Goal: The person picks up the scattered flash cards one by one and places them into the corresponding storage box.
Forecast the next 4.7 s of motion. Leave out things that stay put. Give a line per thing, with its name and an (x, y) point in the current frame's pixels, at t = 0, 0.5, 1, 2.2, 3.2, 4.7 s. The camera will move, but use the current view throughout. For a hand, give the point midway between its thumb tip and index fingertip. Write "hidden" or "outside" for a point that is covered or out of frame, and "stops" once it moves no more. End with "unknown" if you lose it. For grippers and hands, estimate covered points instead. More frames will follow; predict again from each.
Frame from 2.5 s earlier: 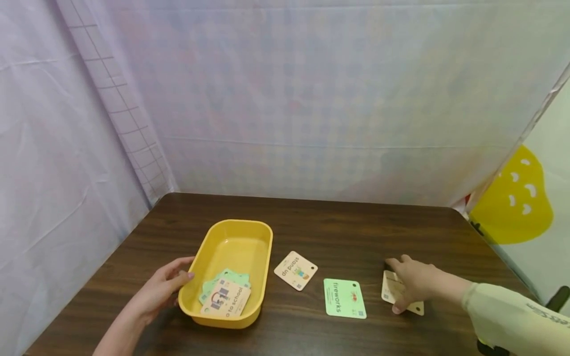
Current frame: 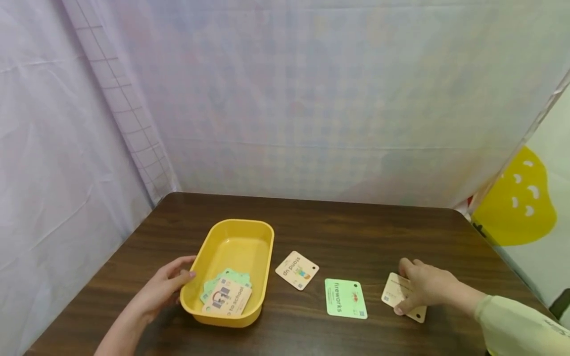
beige flash card with a red-haired figure: (404, 297) (406, 298) (408, 297) (410, 297) (412, 288) (390, 251)
right hand: (404, 291) (404, 288) (404, 286) (418, 283) (420, 271) (405, 243)

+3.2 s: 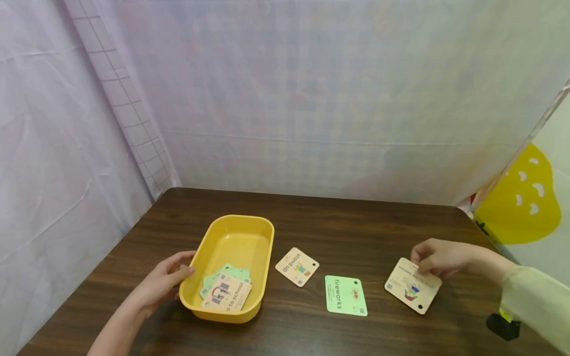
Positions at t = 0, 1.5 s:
beige flash card with a red-haired figure: (413, 286) (391, 248)
right hand: (421, 270) (407, 240)

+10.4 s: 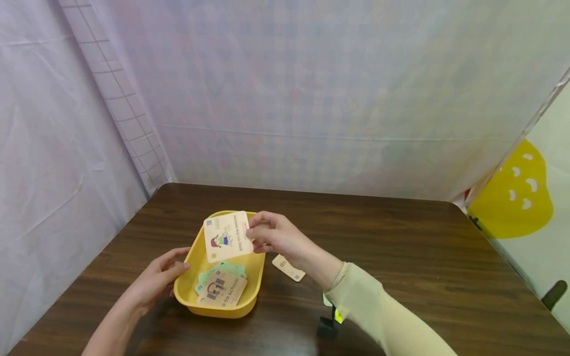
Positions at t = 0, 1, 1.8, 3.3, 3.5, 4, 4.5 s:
beige flash card with a red-haired figure: (228, 236) (220, 255) (219, 266) (218, 287) stops
right hand: (257, 230) (247, 244) (242, 249) (253, 223) (255, 222) (262, 224) (264, 227)

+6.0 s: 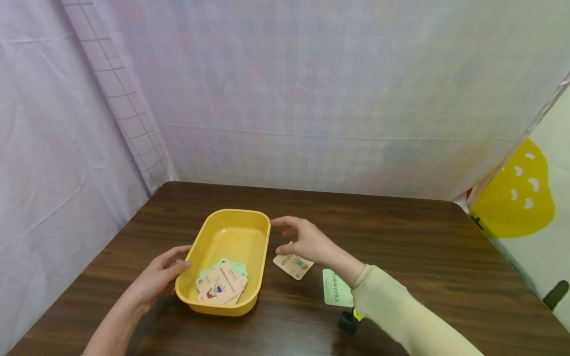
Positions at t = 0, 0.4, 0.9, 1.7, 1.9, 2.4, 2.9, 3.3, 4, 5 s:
right hand: (281, 235) (286, 238) (288, 240) (293, 244) (293, 244) (296, 247) (298, 251) (298, 252) (297, 251) (304, 250)

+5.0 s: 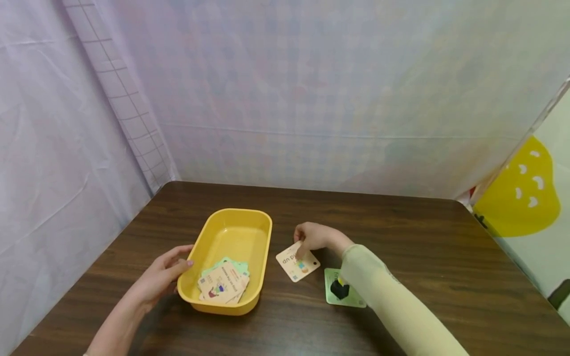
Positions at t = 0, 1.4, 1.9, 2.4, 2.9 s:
beige "stand up" flash card: (298, 261) (296, 260) (294, 253) (291, 233) (291, 223)
right hand: (305, 249) (305, 244) (306, 235) (309, 219) (312, 212)

